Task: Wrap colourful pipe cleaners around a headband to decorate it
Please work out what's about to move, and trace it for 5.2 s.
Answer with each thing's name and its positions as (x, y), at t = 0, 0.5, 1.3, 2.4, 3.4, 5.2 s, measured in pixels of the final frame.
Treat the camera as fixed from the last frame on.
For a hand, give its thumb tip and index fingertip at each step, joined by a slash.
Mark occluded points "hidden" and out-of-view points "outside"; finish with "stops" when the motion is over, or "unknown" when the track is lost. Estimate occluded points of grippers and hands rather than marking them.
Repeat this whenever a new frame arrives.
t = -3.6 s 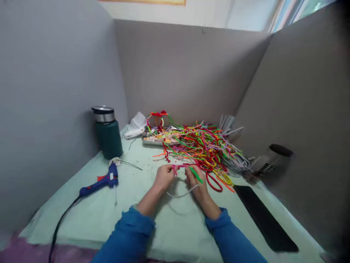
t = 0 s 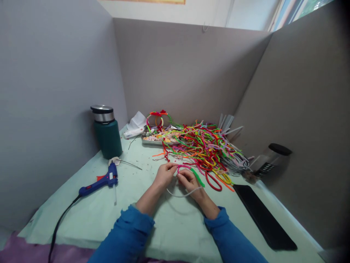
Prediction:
left hand: (178, 167)/(180, 168) (177, 169)/(180, 164) (182, 167)/(181, 173) (181, 172)/(183, 169) (184, 170)/(181, 177) (179, 172)/(179, 178)
right hand: (179, 175)/(178, 179) (182, 173)/(180, 179) (184, 171)/(181, 172) (186, 170)/(184, 173) (185, 171)/(184, 173) (183, 172)/(181, 174)

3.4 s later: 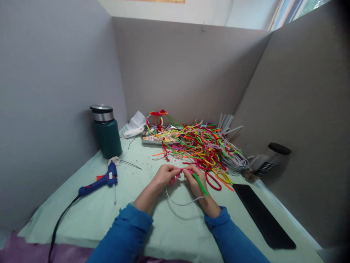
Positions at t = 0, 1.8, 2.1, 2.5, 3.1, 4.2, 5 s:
left hand: (183, 169)/(181, 176) (179, 171)/(179, 177) (178, 166)/(177, 171) (178, 171)/(181, 167) (180, 170)/(181, 175) (180, 173)/(180, 177) (179, 168)/(178, 172)

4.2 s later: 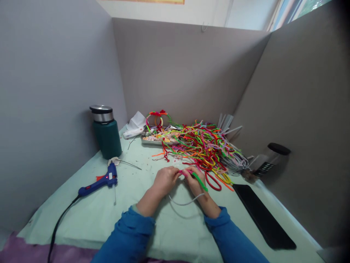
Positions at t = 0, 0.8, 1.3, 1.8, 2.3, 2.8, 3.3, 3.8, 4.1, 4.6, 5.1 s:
left hand: (180, 174)/(180, 177) (179, 169)/(179, 173) (178, 173)/(183, 169) (178, 172)/(183, 170) (179, 171)/(181, 173) (182, 172)/(181, 179) (181, 174)/(180, 176) (182, 170)/(180, 177) (181, 168)/(181, 176) (178, 171)/(182, 169) (178, 172)/(182, 170)

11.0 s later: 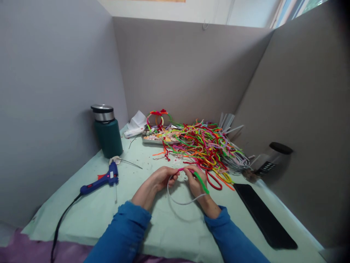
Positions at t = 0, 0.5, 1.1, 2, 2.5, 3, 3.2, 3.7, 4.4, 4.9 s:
thin headband with green wrapping: (199, 178) (199, 178) (189, 174) (191, 179) (194, 183) (194, 184) (196, 185) (195, 181) (195, 187) (195, 195)
pink pipe cleaner: (184, 169) (185, 168) (179, 162) (182, 166) (186, 171) (187, 172) (190, 174) (188, 171) (189, 174) (190, 180)
red pipe cleaner: hidden hidden hidden hidden hidden (201, 110) (190, 118) (176, 148) (175, 153) (177, 153)
left hand: (179, 171)/(178, 176) (177, 170)/(176, 173) (171, 160)/(170, 165) (176, 162)/(174, 171) (181, 164)/(179, 175) (179, 169)/(180, 176) (180, 171)/(183, 177) (178, 162)/(177, 177) (181, 171)/(181, 174) (185, 174)/(181, 180)
right hand: (186, 169)/(184, 171) (185, 169)/(183, 168) (190, 164)/(185, 170) (184, 156)/(179, 166) (199, 136)/(200, 136) (205, 116)/(204, 119) (199, 122)/(199, 125) (180, 148)/(181, 154) (177, 152)/(177, 157) (179, 155)/(180, 161)

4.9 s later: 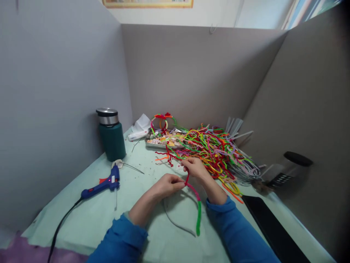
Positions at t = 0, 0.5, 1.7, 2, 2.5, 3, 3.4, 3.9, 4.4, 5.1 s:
thin headband with green wrapping: (200, 209) (198, 210) (199, 211) (199, 210) (200, 211) (199, 201) (200, 196) (198, 196) (194, 203) (195, 206)
pink pipe cleaner: (194, 191) (194, 190) (193, 189) (193, 189) (194, 189) (192, 182) (191, 178) (190, 177) (186, 182) hidden
red pipe cleaner: (181, 160) (182, 161) (178, 160) (177, 160) (167, 164) (153, 173) (151, 179) (150, 180) (153, 181) (135, 206)
left hand: (189, 184)/(185, 189) (186, 184)/(186, 188) (184, 184)/(186, 187) (184, 183)/(187, 186) (185, 184)/(187, 185) (181, 178)/(185, 178) (180, 174)/(182, 174) (179, 175)/(181, 174) (177, 178)/(177, 177) (176, 182)/(175, 175)
right hand: (182, 162)/(183, 168) (185, 161)/(183, 166) (184, 174)/(186, 180) (184, 174)/(186, 180) (184, 175)/(184, 175) (184, 175)/(186, 181) (182, 179)/(179, 181) stops

